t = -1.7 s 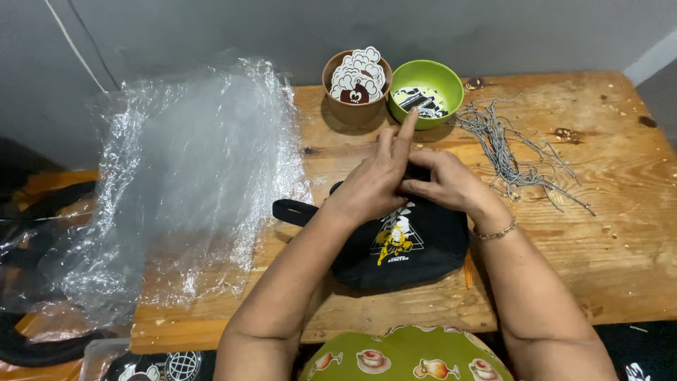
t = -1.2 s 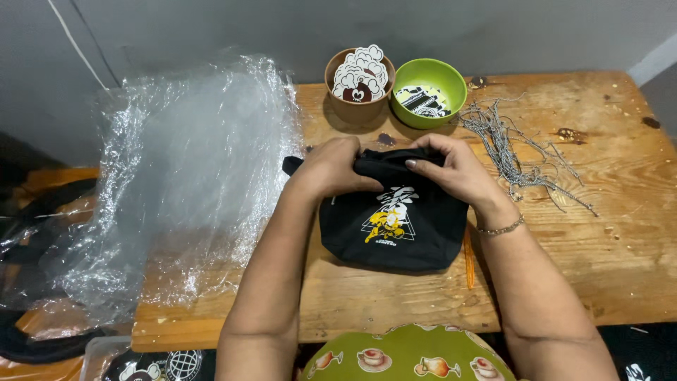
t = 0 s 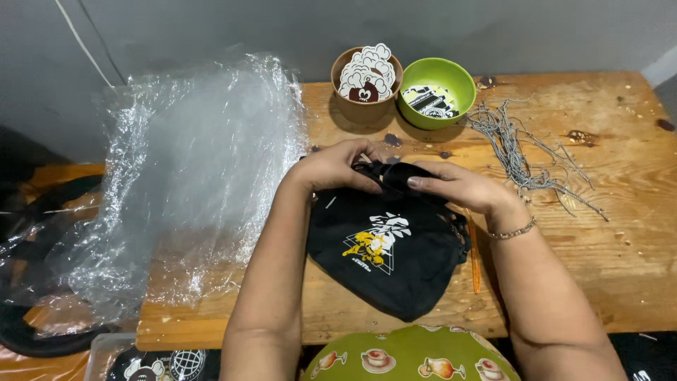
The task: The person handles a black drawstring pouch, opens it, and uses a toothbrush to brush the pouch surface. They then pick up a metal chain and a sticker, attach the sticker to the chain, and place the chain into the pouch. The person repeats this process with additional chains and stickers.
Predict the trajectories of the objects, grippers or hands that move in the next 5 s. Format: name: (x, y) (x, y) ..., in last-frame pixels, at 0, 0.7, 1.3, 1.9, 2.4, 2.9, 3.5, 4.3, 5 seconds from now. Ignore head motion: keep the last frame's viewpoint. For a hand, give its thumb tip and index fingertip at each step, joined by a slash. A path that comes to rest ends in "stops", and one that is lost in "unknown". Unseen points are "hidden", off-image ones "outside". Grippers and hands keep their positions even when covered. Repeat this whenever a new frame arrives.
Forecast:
black printed pouch with strap: (387, 239) (393, 239) (384, 228) (384, 234) (387, 224) stops
left hand: (380, 191)/(380, 164) (379, 191)/(384, 175) (378, 182)/(372, 174) (375, 195)/(373, 181) (396, 217)/(392, 165) (393, 212)/(388, 177) (398, 186)/(382, 183) (395, 179)/(394, 161) (399, 181)/(400, 177)
right hand: (408, 182)/(395, 177) (419, 164)/(422, 157) (421, 170)/(423, 163) (404, 172)/(409, 157) (401, 172)/(403, 161) (419, 198)/(405, 186) (398, 207)/(396, 185) (384, 207)/(384, 159) (421, 187)/(419, 182)

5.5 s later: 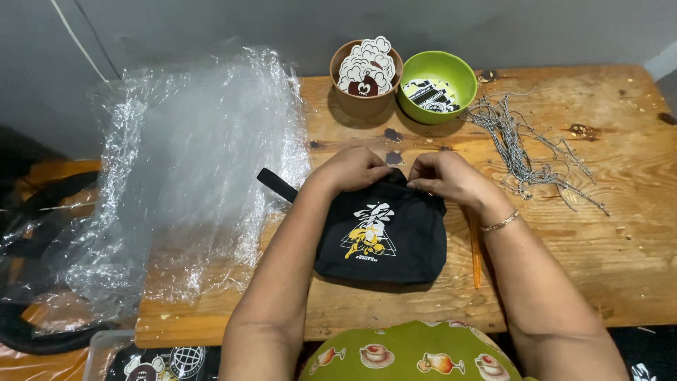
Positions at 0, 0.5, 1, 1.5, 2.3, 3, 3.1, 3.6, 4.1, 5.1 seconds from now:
black printed pouch with strap: (382, 228) (386, 225) (391, 223) (393, 223) (395, 224) (394, 225) (394, 222) (394, 226) (401, 239) (394, 235)
left hand: (389, 172)/(386, 178) (404, 187)/(381, 173) (391, 173)/(386, 161) (383, 175)/(383, 168) (393, 201)/(391, 188) (378, 199)/(375, 180) (381, 187)/(374, 171) (373, 185)/(358, 156) (386, 200)/(373, 175) (379, 191)/(371, 179)
right hand: (408, 190)/(409, 184) (415, 194)/(416, 187) (398, 196)/(399, 177) (401, 185)/(404, 175) (399, 180)/(402, 171) (397, 203)/(408, 188) (404, 200)/(412, 185) (402, 207)/(403, 184) (393, 210)/(393, 190) (411, 216)/(419, 207)

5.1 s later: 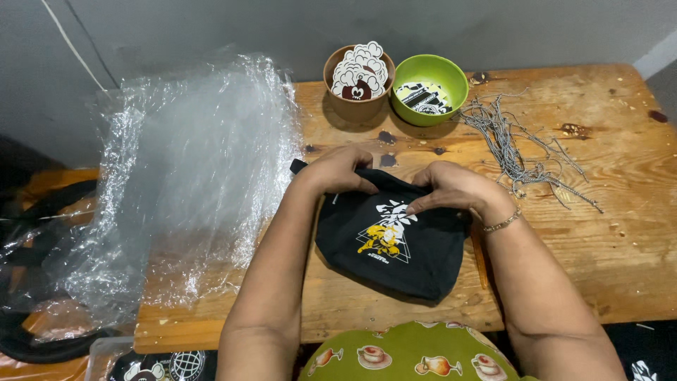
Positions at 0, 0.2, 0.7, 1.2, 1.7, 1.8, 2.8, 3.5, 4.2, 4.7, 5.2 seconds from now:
black printed pouch with strap: (390, 235) (390, 233) (394, 228) (390, 216) (388, 219) (389, 218) (391, 225) (404, 225) (403, 225) (405, 230) (403, 234)
left hand: (375, 192)/(366, 180) (374, 194)/(364, 176) (398, 209)/(390, 183) (395, 201)/(388, 179) (400, 199)/(395, 185) (402, 197)/(397, 180) (405, 211)/(390, 194) (396, 196)/(391, 181) (401, 188)/(388, 176) (393, 193)/(376, 160) (384, 192)/(366, 186)
right hand: (407, 216)/(415, 207) (405, 214)/(409, 207) (403, 207)/(403, 185) (416, 189)/(412, 173) (415, 192)/(410, 187) (416, 192)/(411, 188) (421, 191)/(414, 186) (403, 200)/(409, 188) (403, 198)/(409, 187) (399, 208)/(405, 198) (383, 201)/(400, 201)

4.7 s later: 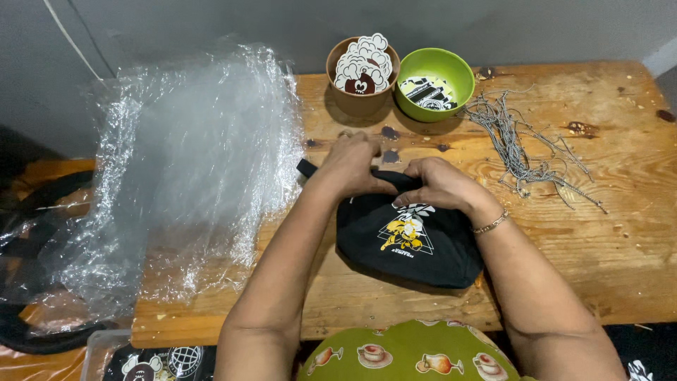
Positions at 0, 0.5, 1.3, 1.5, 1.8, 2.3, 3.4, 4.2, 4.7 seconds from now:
black printed pouch with strap: (407, 228) (404, 232) (381, 201) (381, 201) (380, 209) (376, 214) (377, 213) (381, 218) (380, 218)
orange toothbrush: (479, 280) (479, 280) (479, 280) (479, 280) (473, 198) (422, 190) (452, 127) stops
left hand: (396, 191)/(379, 156) (386, 188)/(368, 182) (398, 166)/(379, 135) (411, 184)/(390, 143) (406, 199)/(381, 160) (423, 211)/(377, 160) (418, 210)/(392, 172) (408, 183)/(395, 174) (406, 189)/(392, 183)
right hand: (401, 205)/(408, 195) (386, 198)/(403, 198) (424, 152)/(427, 148) (504, 205)/(511, 211) (467, 212)/(477, 208) (426, 188)/(429, 185) (419, 162)/(411, 157) (407, 186)/(405, 187) (405, 175)/(399, 175)

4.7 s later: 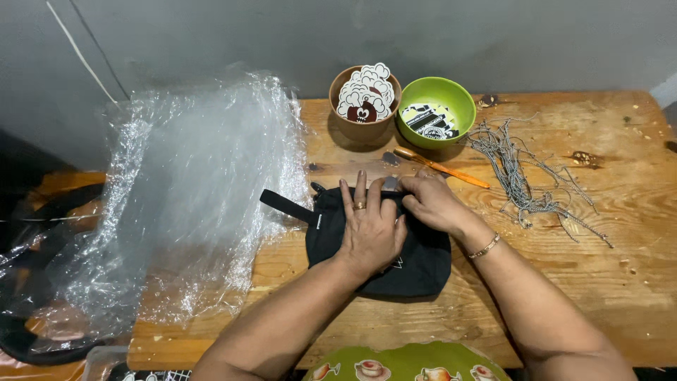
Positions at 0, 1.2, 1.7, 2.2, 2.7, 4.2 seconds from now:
left hand: (405, 217)/(390, 210) (402, 212)/(395, 209) (404, 206)/(391, 200) (397, 206)/(386, 191) (387, 201)/(374, 201) (411, 232)/(385, 177)
right hand: (405, 201)/(399, 200) (406, 184)/(399, 181) (410, 205)/(407, 207) (400, 216)/(406, 213) (395, 211)/(409, 217) (404, 203)/(404, 190)

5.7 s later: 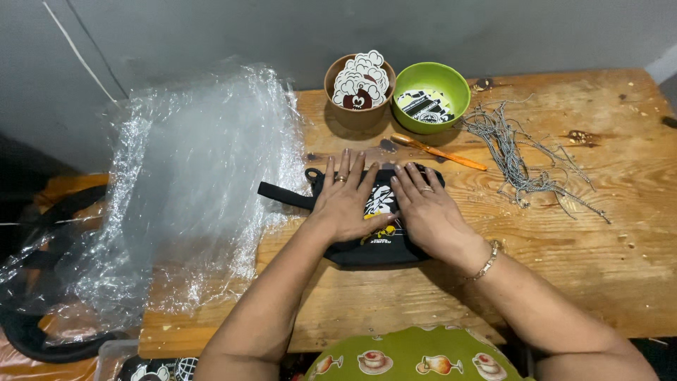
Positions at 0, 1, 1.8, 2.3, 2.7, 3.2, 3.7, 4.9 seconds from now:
black printed pouch with strap: (379, 216) (380, 215) (373, 167) (373, 196) (375, 200) (376, 202) stops
orange toothbrush: (439, 153) (439, 153) (439, 153) (439, 153) (439, 153) (433, 150) (415, 175) (404, 168)
left hand: (397, 219)/(377, 165) (370, 200)/(346, 173) (346, 160)/(348, 171) (379, 236)/(372, 193) (417, 219)/(384, 173) (419, 229)/(383, 175) (420, 234)/(370, 165) (420, 234)/(379, 156)
right hand: (398, 214)/(393, 180) (419, 183)/(426, 160) (445, 180)/(444, 148) (449, 168)/(453, 168) (421, 209)/(437, 192) (443, 159)/(450, 154) (434, 178)/(439, 178) (419, 174)/(422, 169)

